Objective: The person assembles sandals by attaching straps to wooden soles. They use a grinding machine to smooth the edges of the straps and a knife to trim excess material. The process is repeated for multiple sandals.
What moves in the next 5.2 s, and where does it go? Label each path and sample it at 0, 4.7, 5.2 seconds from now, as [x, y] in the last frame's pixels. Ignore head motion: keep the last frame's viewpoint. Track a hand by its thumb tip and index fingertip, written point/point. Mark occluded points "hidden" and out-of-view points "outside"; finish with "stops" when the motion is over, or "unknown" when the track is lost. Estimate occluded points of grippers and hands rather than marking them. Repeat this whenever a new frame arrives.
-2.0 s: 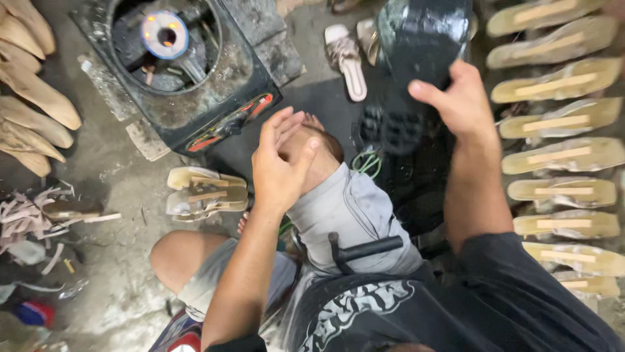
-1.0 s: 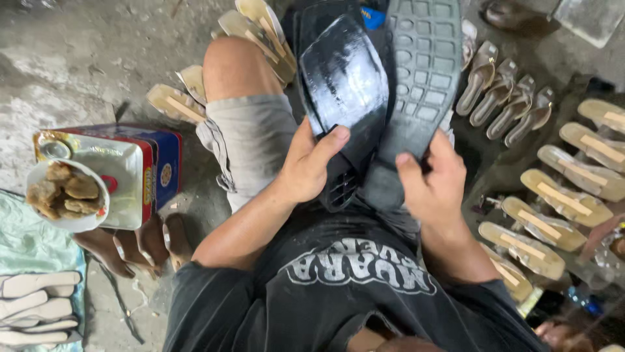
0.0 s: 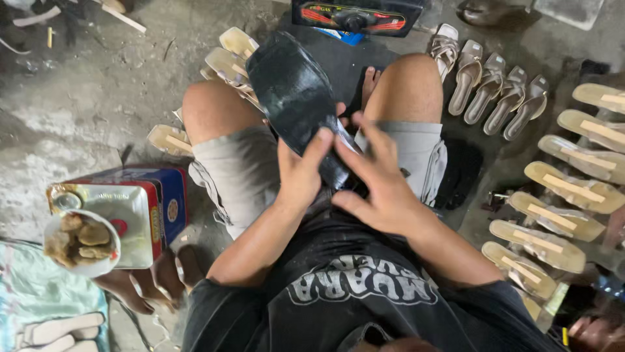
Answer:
black rubber sole: [298, 103] [413, 159] [409, 170]
stack of black rubber soles: [301, 110] outside outside
left hand: [328, 126]/[326, 99] [170, 145]/[170, 149] [257, 119]/[253, 108]
right hand: [336, 198]/[352, 134] [422, 173]/[433, 146] [433, 175]/[434, 157]

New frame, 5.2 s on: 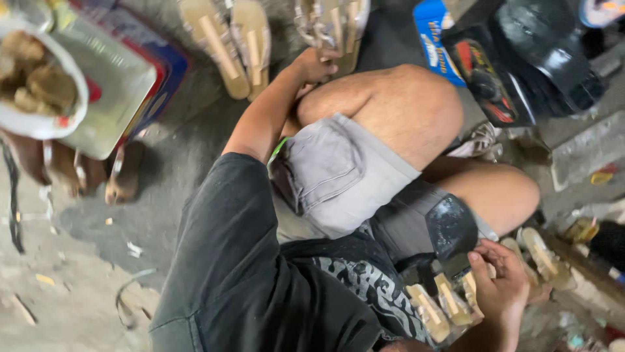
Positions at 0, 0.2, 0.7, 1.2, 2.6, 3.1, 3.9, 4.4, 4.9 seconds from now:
black rubber sole: [453, 235] [437, 233] [465, 258] [503, 279] [494, 263] [494, 263] [490, 228] [530, 319] [464, 279]
pale strappy sandal: [337, 29] [348, 22] [405, 20] outside hidden hidden outside [604, 286] outside
left hand: [339, 70]/[342, 54] [349, 68]/[346, 49] [383, 31]/[380, 20] [540, 125]/[549, 127] [561, 136]/[602, 116] [554, 129]/[589, 109] [514, 214]/[542, 174] [455, 215]/[471, 170] [451, 220]/[488, 196]
right hand: [472, 256]/[484, 243] [478, 258]/[488, 248] [515, 290]/[525, 290] [568, 305]/[583, 313] unknown

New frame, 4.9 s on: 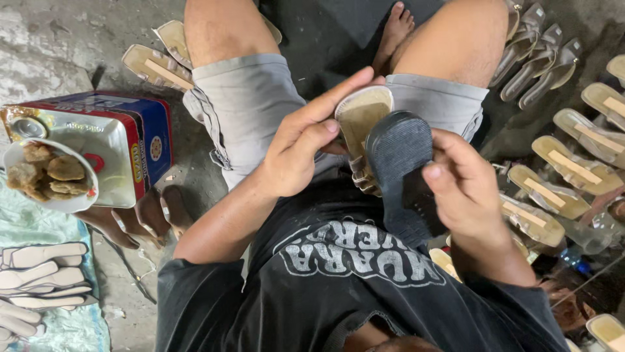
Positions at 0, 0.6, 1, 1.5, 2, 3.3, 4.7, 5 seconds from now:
black rubber sole: [402, 176] [386, 160] [381, 158] [373, 163] [395, 140] [429, 138] [425, 129] [388, 113]
pale strappy sandal: [363, 137] [362, 137] [364, 138] [362, 145] [403, 106] [414, 116] [414, 110] [378, 137]
left hand: [331, 127]/[360, 77] [337, 134]/[367, 92] [380, 155]/[377, 93] [368, 148]/[366, 105] [311, 120]/[297, 80] [408, 147]/[400, 58] [393, 66]/[383, 65] [302, 45]/[296, 24]
right hand: [426, 170]/[418, 135] [403, 148]/[409, 117] [396, 160]/[402, 127] [387, 162]/[388, 133] [456, 171]/[469, 155] [475, 102]/[487, 93] [448, 85]/[459, 61] [492, 338]/[491, 318]

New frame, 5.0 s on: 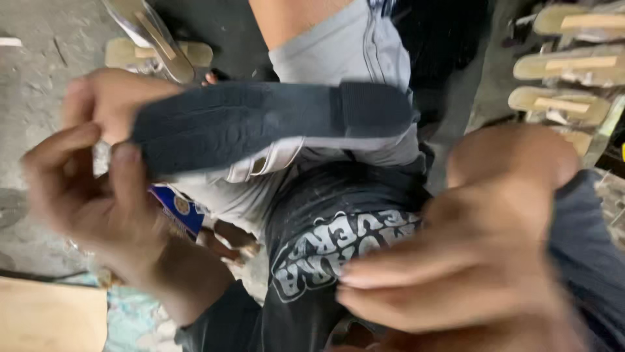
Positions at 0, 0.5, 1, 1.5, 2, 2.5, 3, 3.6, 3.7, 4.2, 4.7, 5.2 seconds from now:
black rubber sole: [269, 122] [291, 73] [291, 79] [312, 75] [307, 71] [380, 102] [356, 169] [304, 150] [284, 142] [276, 132] [276, 123] [276, 127]
pale strappy sandal: [269, 152] [294, 101] [294, 95] [312, 88] [308, 84] [379, 119] [358, 193] [312, 170] [292, 158] [284, 161] [283, 154] [285, 152]
left hand: [122, 132]/[100, 122] [235, 92]/[219, 76] [337, 92]/[336, 74] [345, 90]/[336, 75] [339, 84]/[330, 68] [352, 119]/[344, 90] [345, 237]/[312, 187] [299, 208]/[241, 192] [273, 194]/[222, 182] [288, 177]/[256, 162] [264, 194]/[259, 167] [271, 193]/[254, 160]
right hand: [402, 341]/[404, 315] [349, 98]/[361, 77] [348, 92]/[350, 67] [367, 93]/[372, 63] [398, 84]/[388, 52] [461, 143]/[445, 78] [382, 252]/[364, 191] [319, 206]/[287, 156] [308, 139]/[297, 110] [294, 163]/[290, 148] [288, 184]/[290, 163] [285, 174]/[289, 155]

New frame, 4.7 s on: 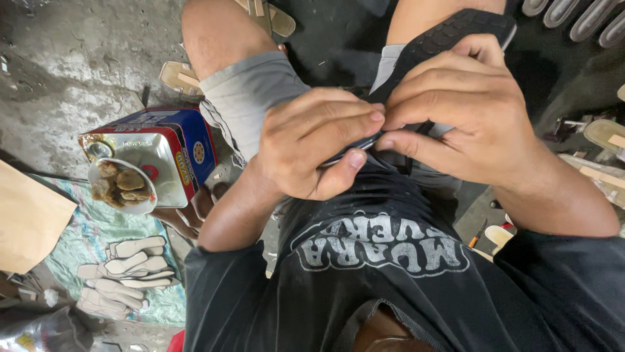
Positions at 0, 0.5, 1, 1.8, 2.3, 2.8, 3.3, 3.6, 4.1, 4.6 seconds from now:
black rubber sole: [405, 78] [399, 83] hidden hidden [349, 123] [349, 142] [366, 150] [364, 148] [362, 148] [359, 145]
pale strappy sandal: [395, 112] [395, 112] [402, 29] [362, 78] [336, 111] [330, 137] [347, 144] [346, 149] [344, 148] [342, 145]
black-handled hammer: hidden hidden hidden hidden [426, 137] [453, 166] [432, 180] [427, 172] [425, 165] [431, 156]
left hand: [361, 146]/[371, 115] [370, 146]/[365, 108] [383, 114]/[370, 82] [338, 63]/[344, 47] [356, 115]/[302, 29] [344, 185]/[324, 82] [359, 174]/[349, 92] [356, 163]/[347, 103] [356, 157]/[348, 102] [343, 195]/[319, 70]
right hand: [380, 146]/[395, 125] [377, 136]/[392, 118] [422, 51]/[407, 25] [422, 84]/[413, 75] [414, 168]/[394, 139] [408, 176]/[407, 159] [389, 191]/[387, 180] [384, 177]/[388, 165] [384, 172]/[386, 160] [386, 166]/[390, 154]

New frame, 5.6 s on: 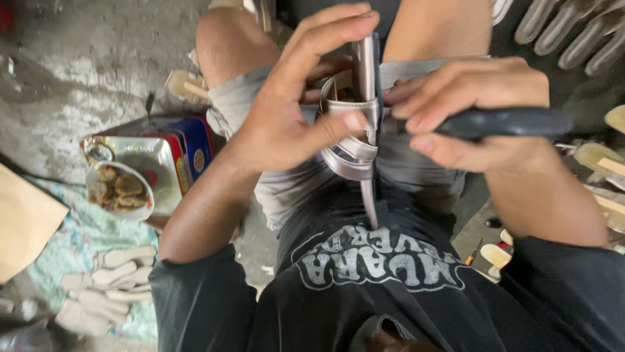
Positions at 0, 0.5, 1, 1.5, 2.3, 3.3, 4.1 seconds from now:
black rubber sole: [378, 122] [382, 107] [388, 124] [373, 113] [376, 180] [360, 147] [368, 145]
pale strappy sandal: [356, 127] [364, 108] [369, 128] [353, 117] [362, 175] [348, 147] [356, 148]
black-handled hammer: [478, 123] [466, 131] [471, 140] [448, 133] [442, 184] [423, 185] [432, 193]
left hand: [366, 125]/[354, 47] [379, 128]/[383, 77] [384, 141]/[393, 122] [372, 149]/[379, 53] [377, 190]/[391, 150] [364, 193]/[349, 113] [367, 199]/[365, 135]
right hand: [416, 136]/[422, 119] [412, 140]/[414, 127] [417, 152]/[423, 135] [407, 149]/[411, 133] [400, 194]/[401, 181] [388, 197]/[391, 186] [398, 205]/[399, 192]

